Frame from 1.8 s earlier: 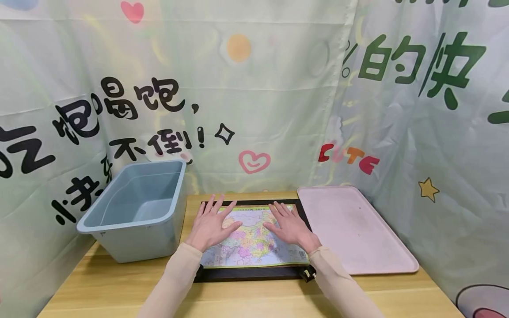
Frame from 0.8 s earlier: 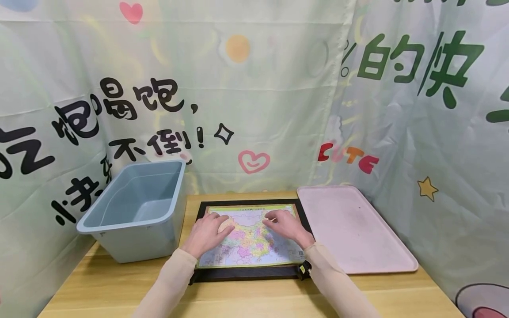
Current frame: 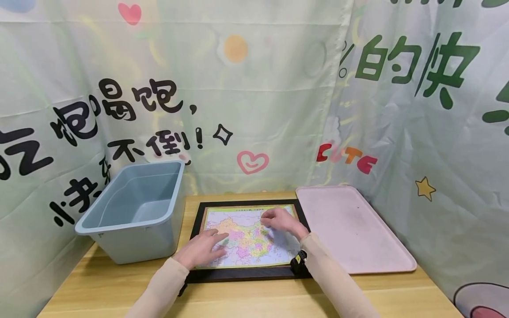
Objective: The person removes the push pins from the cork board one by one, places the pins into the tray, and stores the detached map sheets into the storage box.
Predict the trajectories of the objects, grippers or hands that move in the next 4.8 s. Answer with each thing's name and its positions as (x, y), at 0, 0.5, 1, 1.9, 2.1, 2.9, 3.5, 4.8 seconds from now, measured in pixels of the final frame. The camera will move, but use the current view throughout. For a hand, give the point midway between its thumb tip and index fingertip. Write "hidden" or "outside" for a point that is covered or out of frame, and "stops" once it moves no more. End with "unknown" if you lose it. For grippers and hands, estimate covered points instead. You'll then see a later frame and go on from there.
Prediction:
left hand: (231, 245) (230, 254) stops
right hand: (265, 220) (263, 217) (259, 213) stops

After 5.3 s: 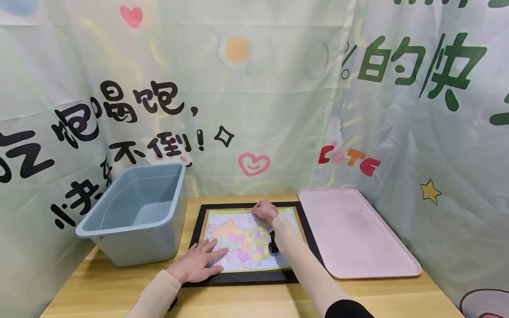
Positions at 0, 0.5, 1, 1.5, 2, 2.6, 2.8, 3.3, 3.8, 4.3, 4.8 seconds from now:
small push pin: hidden hidden (254, 214) (254, 207) (254, 206) (264, 205) (269, 205) (284, 205) (305, 209) (318, 218) (329, 220)
right hand: (257, 215) (256, 215) (257, 214) (259, 207) (258, 207) (269, 204) (274, 204) (289, 203) (310, 206) (324, 216) (336, 218)

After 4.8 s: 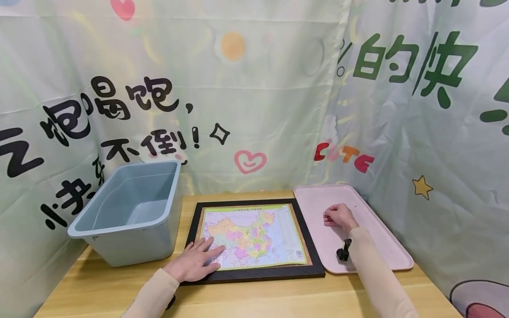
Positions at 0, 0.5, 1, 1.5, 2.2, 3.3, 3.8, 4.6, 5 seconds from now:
left hand: (225, 258) (225, 258) (226, 258) (226, 258) (226, 258) (226, 253) (219, 245) stops
right hand: (331, 214) (332, 214) (332, 214) (331, 213) (316, 212) (297, 222) (298, 226) (297, 226) (294, 218)

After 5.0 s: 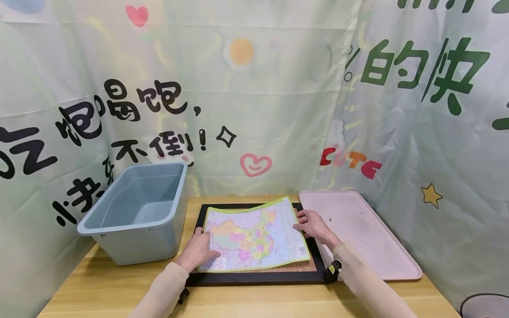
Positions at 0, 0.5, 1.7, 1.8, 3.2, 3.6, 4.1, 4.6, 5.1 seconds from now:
colorful map sheet: (252, 238) (251, 237) (252, 218) (253, 218) (253, 188) (253, 181) (247, 178) (237, 174) (228, 178)
left hand: (219, 249) (217, 244) (217, 228) (217, 227) (216, 231) (217, 236) (220, 248) (222, 259) (225, 267)
right hand: (299, 223) (296, 221) (298, 214) (299, 213) (301, 192) (301, 186) (295, 182) (286, 177) (277, 178)

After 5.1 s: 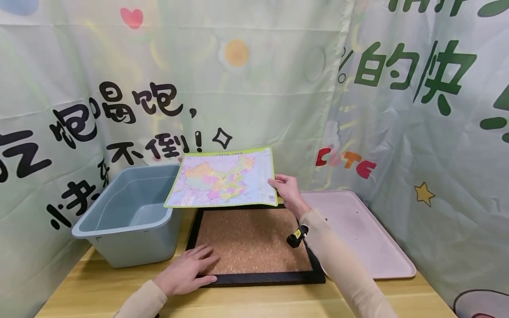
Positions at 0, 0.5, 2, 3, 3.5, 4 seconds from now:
colorful map sheet: (224, 179) (215, 178) (194, 182) (171, 191) (167, 192) (155, 210)
right hand: (273, 178) (264, 174) (241, 168) (218, 169) (209, 169) (209, 173)

